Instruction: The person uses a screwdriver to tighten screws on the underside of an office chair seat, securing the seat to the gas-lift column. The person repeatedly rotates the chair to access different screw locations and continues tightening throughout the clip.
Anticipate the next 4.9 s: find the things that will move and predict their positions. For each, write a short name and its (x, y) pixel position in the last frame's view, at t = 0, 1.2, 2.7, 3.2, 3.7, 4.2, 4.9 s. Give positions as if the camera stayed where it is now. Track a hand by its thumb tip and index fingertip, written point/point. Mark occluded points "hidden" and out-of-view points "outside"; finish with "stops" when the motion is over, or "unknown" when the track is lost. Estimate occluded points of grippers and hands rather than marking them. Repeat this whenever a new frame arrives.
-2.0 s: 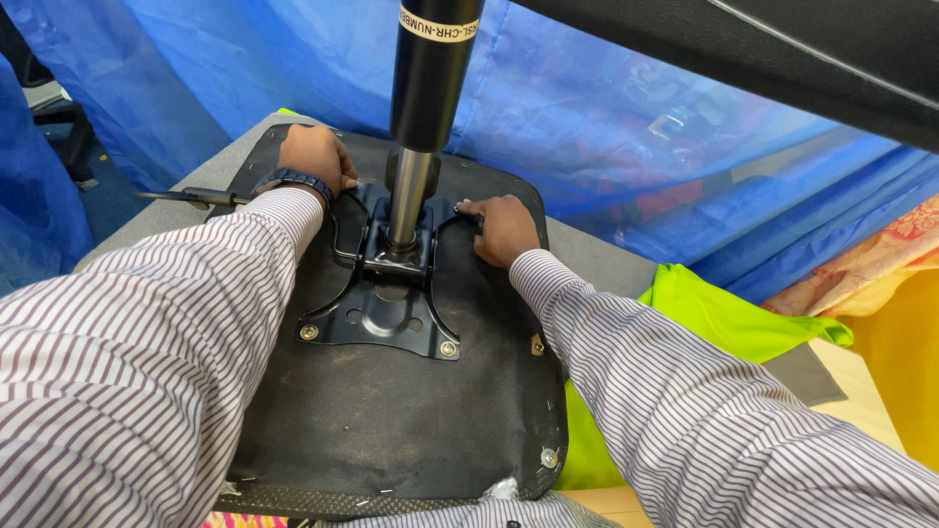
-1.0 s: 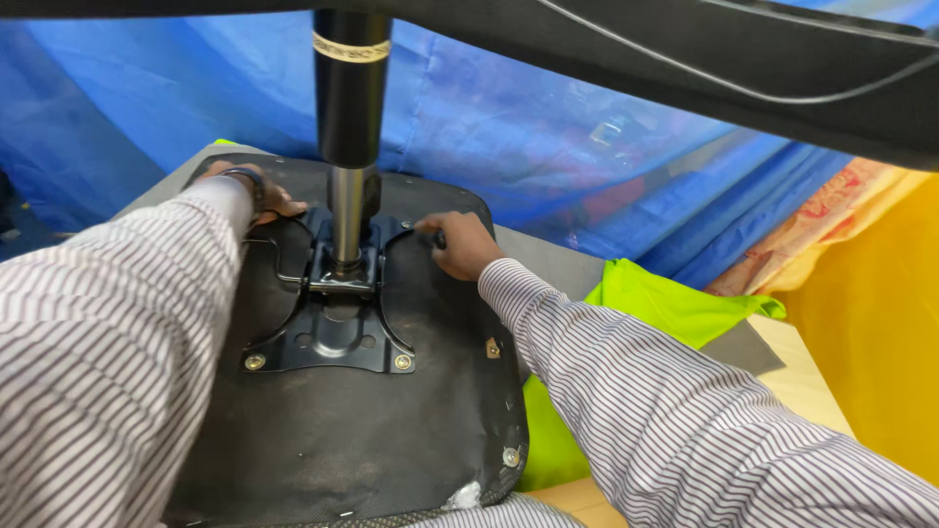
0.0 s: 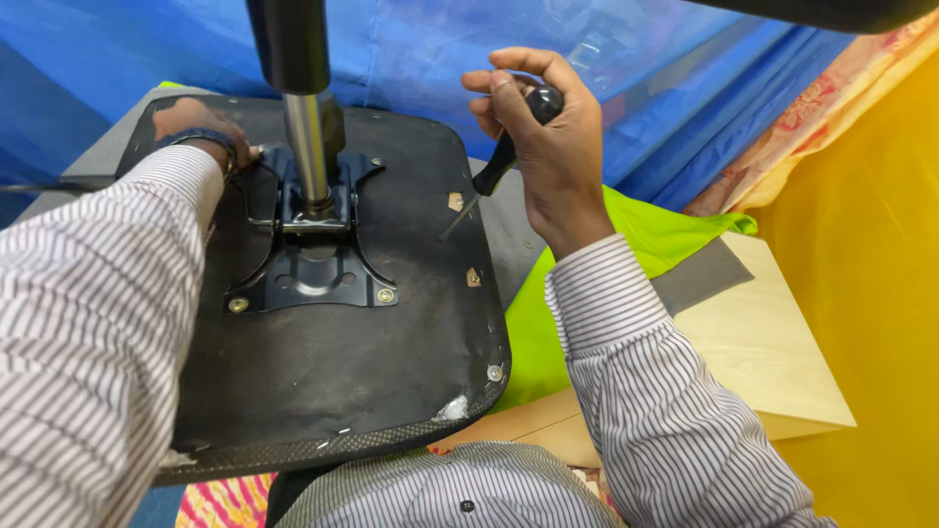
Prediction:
black office chair (seat with gas-lift column and base): (315, 271) (301, 290) (285, 292) (288, 249) (317, 282) (328, 266) (367, 266)
black-handled screwdriver: (499, 161) (457, 240) (489, 456) (333, 510) (450, 373) (379, 475) (520, 402)
left hand: (247, 142)/(218, 140) (414, 314)/(408, 301) (157, 388)/(168, 433) (144, 380)/(109, 424) (171, 165)/(165, 149) (190, 156)/(161, 166) (144, 233)/(105, 249)
right hand: (497, 77)/(493, 67) (448, 165)/(449, 165) (484, 345)/(499, 383) (366, 383)/(372, 427) (409, 347)/(472, 377) (411, 373)/(423, 393) (489, 322)/(514, 351)

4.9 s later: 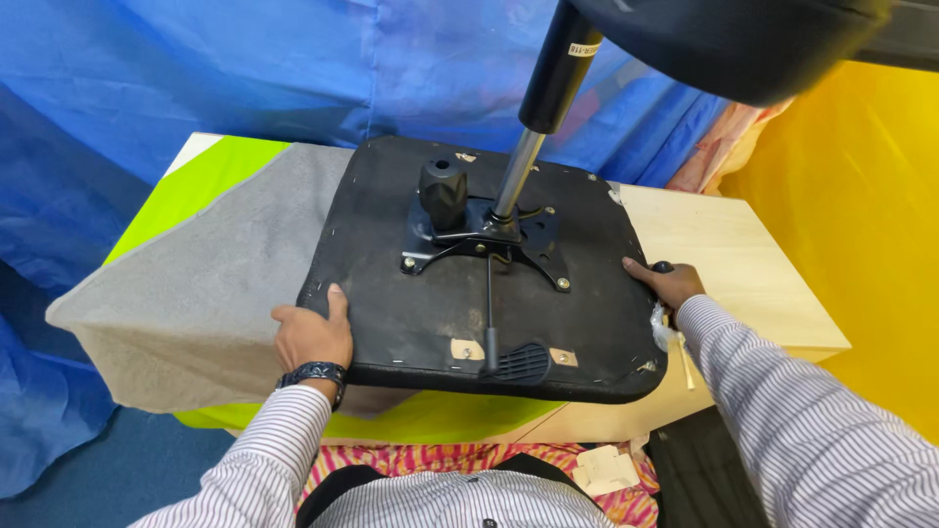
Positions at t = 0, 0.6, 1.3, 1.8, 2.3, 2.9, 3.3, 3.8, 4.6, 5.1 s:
black office chair (seat with gas-lift column and base): (484, 264) (512, 286) (471, 227) stops
black-handled screwdriver: (673, 315) (656, 262) (553, 244) (544, 242) (539, 242) (536, 249) (539, 250) (544, 247) (525, 238) (533, 227)
left hand: (339, 289)/(293, 318) (435, 357)/(396, 366) (496, 290)/(508, 276) (502, 281)/(512, 275) (507, 283)/(519, 272) (503, 282)/(515, 276) (508, 282)/(521, 276) (508, 278)/(516, 271) (503, 271)/(513, 269) (509, 270)/(514, 268)
right hand: (628, 268)/(644, 285) (692, 193)/(683, 205) (576, 210)/(578, 201) (563, 209)/(562, 194) (576, 188)/(551, 189) (522, 230)/(544, 194) (520, 225)/(561, 193) (527, 212)/(574, 199) (520, 226)/(526, 192) (535, 214)/(548, 174)

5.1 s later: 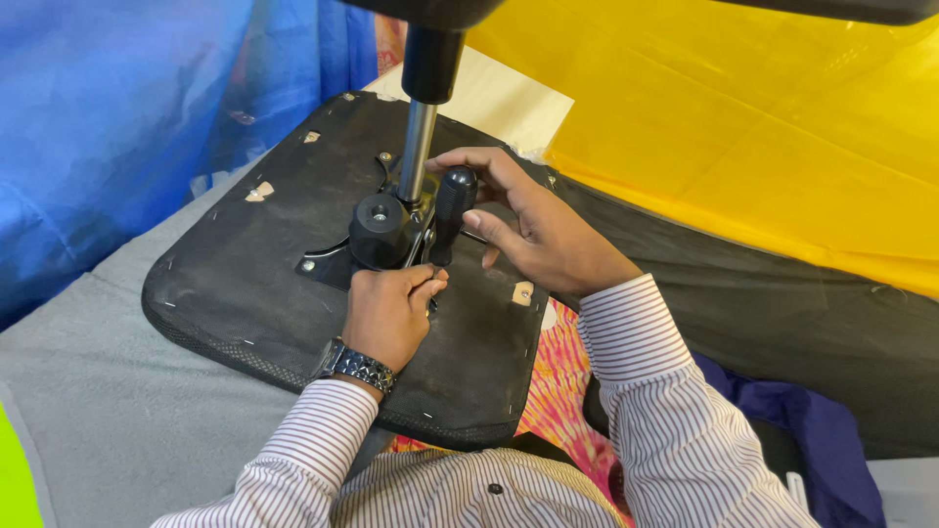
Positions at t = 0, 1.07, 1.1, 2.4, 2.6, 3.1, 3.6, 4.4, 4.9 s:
right hand: (465, 221)/(441, 167) (444, 243)/(445, 197) (441, 246)/(450, 200) (456, 230)/(426, 196) (432, 211)/(473, 186) (431, 217)/(477, 181) (436, 208)/(486, 179) (458, 233)/(424, 188) (452, 228)/(429, 191)

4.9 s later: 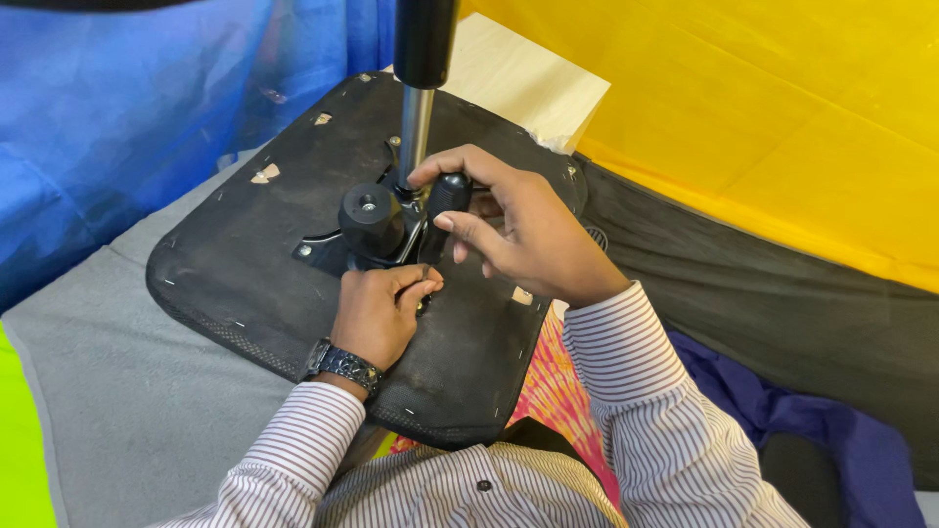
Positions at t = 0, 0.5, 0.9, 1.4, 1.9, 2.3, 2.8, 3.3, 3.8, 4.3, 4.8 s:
black-handled screwdriver: (439, 227) (446, 219) (447, 223) (443, 224) (440, 228) (426, 221) (432, 232) (434, 247) (433, 248) (436, 238) (443, 240)
left hand: (432, 280)/(435, 273) (432, 277)/(440, 272) (440, 282)/(442, 272) (437, 279)/(442, 271) (432, 280)/(434, 278) (426, 280)/(410, 271) (432, 281)/(425, 276) (436, 286)/(437, 276) (422, 289)/(421, 282) (438, 276)/(423, 270) (444, 281)/(433, 278)
right hand: (440, 223)/(419, 181) (436, 218)/(461, 162) (455, 217)/(447, 163) (455, 208)/(446, 156) (442, 226)/(419, 157) (434, 244)/(439, 190) (442, 206)/(419, 164) (452, 235)/(423, 207) (443, 245)/(405, 214) (434, 239)/(418, 172) (423, 237)/(421, 168)

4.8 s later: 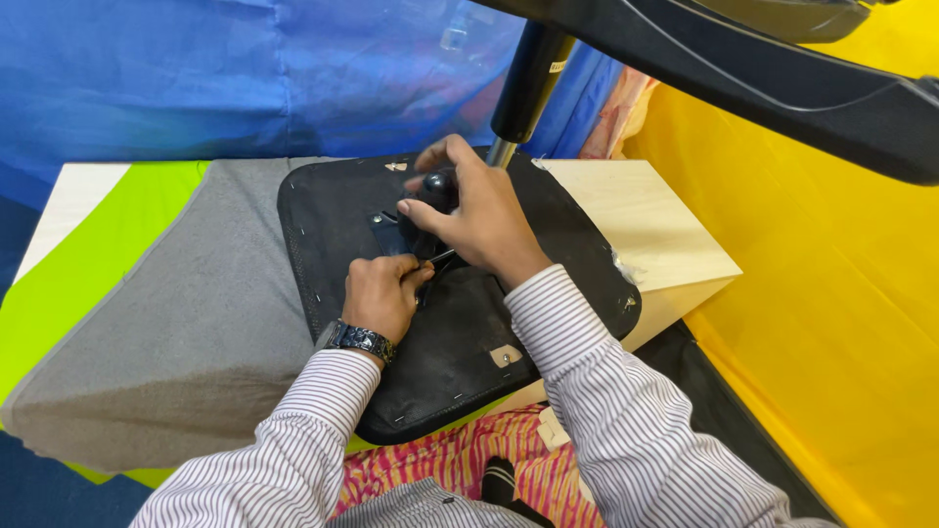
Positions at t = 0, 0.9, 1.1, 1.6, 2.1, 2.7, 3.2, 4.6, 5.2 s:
right hand: (402, 204)/(424, 162) (416, 222)/(439, 190) (411, 208)/(429, 161) (411, 222)/(426, 180) (406, 216)/(425, 177) (426, 221)/(420, 166) (433, 212)/(445, 165) (430, 216)/(420, 175) (417, 187)/(422, 169)

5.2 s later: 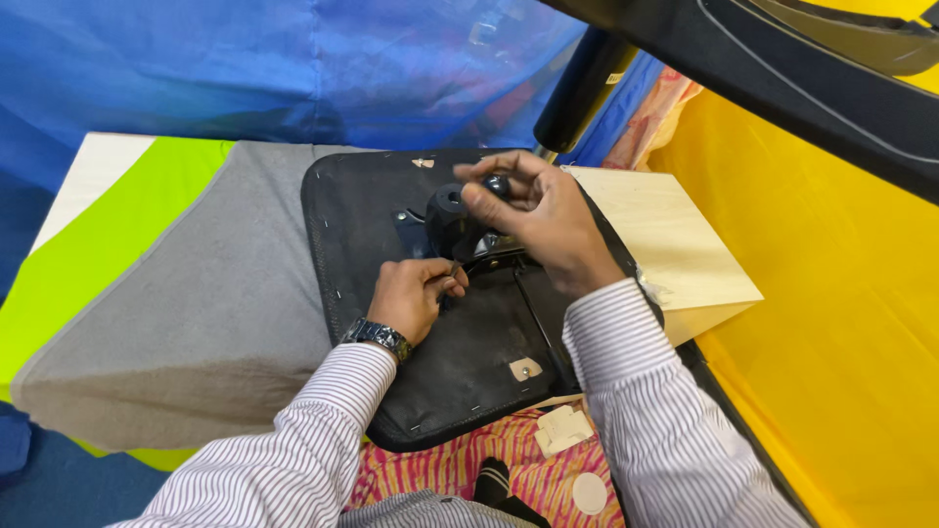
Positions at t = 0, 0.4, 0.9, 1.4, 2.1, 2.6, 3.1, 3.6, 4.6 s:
black-handled screwdriver: (477, 227) (476, 251) (489, 237) (469, 250) (462, 253) (472, 250) (486, 235) (471, 256) (464, 251)
left hand: (452, 276)/(466, 275) (458, 279)/(472, 276) (461, 282)/(471, 285) (455, 280)/(469, 275) (446, 279)/(458, 275) (447, 284)/(460, 280) (451, 286)/(461, 276) (453, 285)/(461, 275) (462, 269)/(460, 251)
right hand: (469, 195)/(472, 175) (496, 137)/(509, 196) (501, 147)/(516, 207) (492, 143)/(492, 196) (485, 143)/(482, 193) (479, 164)/(499, 208) (502, 157)/(506, 192) (487, 158)/(506, 208) (485, 159)/(488, 202)

